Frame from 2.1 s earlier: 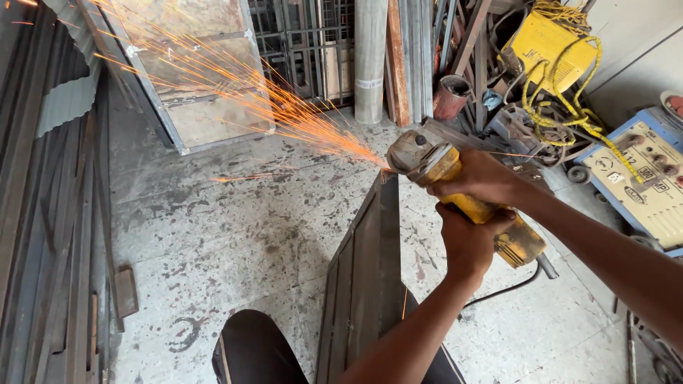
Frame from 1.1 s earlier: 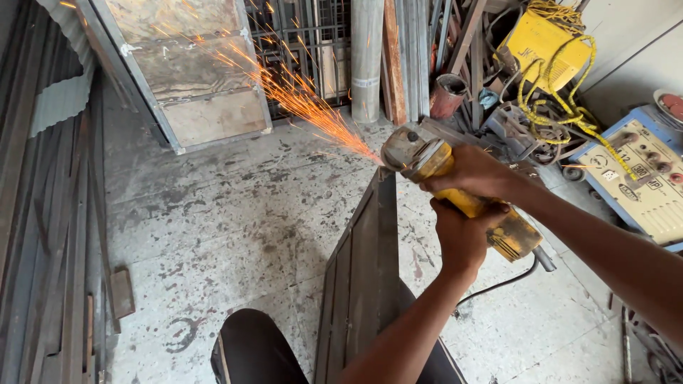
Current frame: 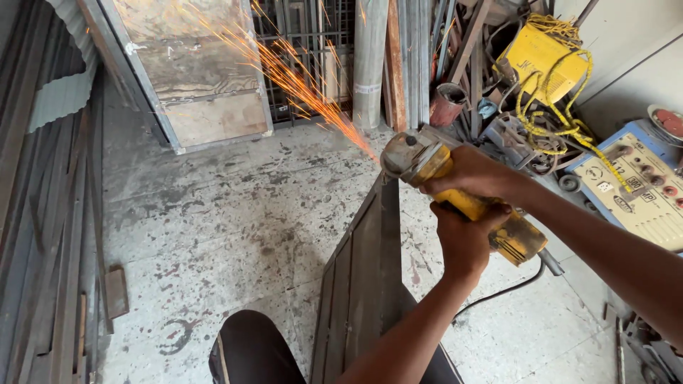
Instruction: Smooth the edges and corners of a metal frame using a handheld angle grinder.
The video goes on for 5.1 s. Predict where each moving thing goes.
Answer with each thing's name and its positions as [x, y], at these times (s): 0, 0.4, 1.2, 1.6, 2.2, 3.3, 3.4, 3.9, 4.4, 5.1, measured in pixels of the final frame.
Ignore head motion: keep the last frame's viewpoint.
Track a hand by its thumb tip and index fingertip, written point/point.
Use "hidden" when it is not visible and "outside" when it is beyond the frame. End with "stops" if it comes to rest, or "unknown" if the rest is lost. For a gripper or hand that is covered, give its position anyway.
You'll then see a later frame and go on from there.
yellow angle grinder: [464, 198] [473, 197] [476, 196] stops
left hand: [505, 207]/[464, 192] [510, 203]/[469, 188] [511, 201]/[472, 186] [514, 202]/[477, 188] [514, 201]/[474, 186] [520, 203]/[485, 190] [516, 201]/[478, 190] [515, 200]/[478, 187] [512, 198]/[475, 186] [519, 203]/[477, 189]
right hand: [429, 191]/[427, 180] [432, 184]/[425, 178] [431, 184]/[422, 177] [437, 183]/[426, 175] stops

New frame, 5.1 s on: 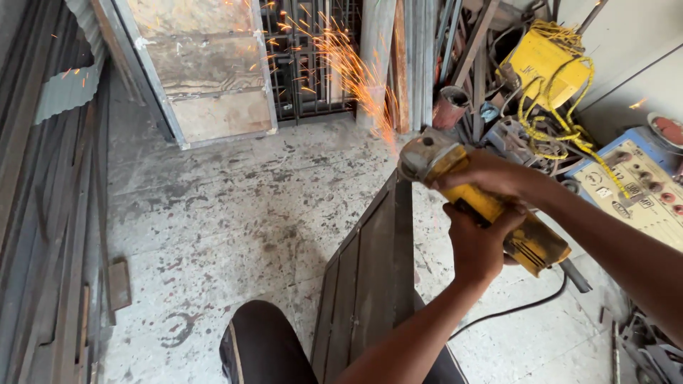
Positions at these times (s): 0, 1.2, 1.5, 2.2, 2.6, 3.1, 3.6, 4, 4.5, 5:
yellow angle grinder: [482, 201] [481, 203] [480, 201] [489, 211] [489, 209] [473, 209] [471, 215] [477, 213] [474, 220] [471, 221]
left hand: [521, 210]/[479, 196] [513, 204]/[472, 192] [517, 211]/[475, 195] [520, 211]/[483, 201] [521, 211]/[481, 199] [509, 217]/[466, 203] [508, 220]/[469, 210] [520, 225]/[473, 211] [517, 226]/[472, 213] [511, 228]/[470, 215]
right hand: [442, 188]/[433, 181] [435, 185]/[432, 185] [442, 190]/[439, 186] [448, 187]/[436, 186] [451, 186]/[440, 184] [444, 193]/[437, 183] [437, 203]/[440, 197] [455, 201]/[449, 193] [447, 210]/[450, 204] [444, 210]/[444, 200]

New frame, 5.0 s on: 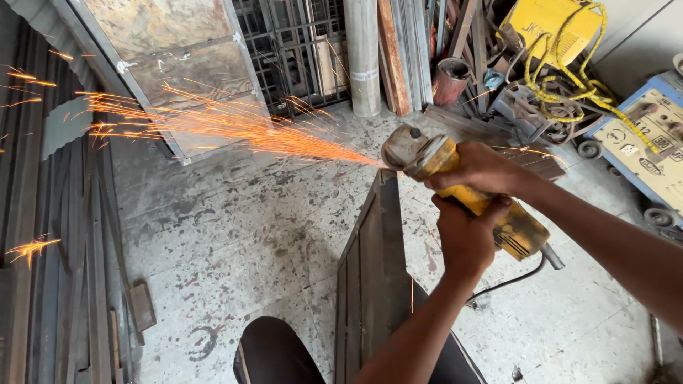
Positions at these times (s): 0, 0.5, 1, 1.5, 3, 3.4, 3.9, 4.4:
yellow angle grinder: [465, 193] [466, 194] [465, 229] [441, 237] [457, 109] stops
left hand: [506, 198]/[464, 187] [503, 198]/[460, 190] [501, 241]/[470, 225] [482, 250]/[447, 235] [529, 88]/[515, 86] [529, 83]/[513, 85] [530, 90]/[517, 91] [536, 84]/[525, 83]
right hand: [436, 185]/[437, 172] [430, 191]/[443, 184] [452, 190]/[435, 196] [427, 192]/[408, 218] [442, 131]/[446, 118] [445, 133]/[455, 118] stops

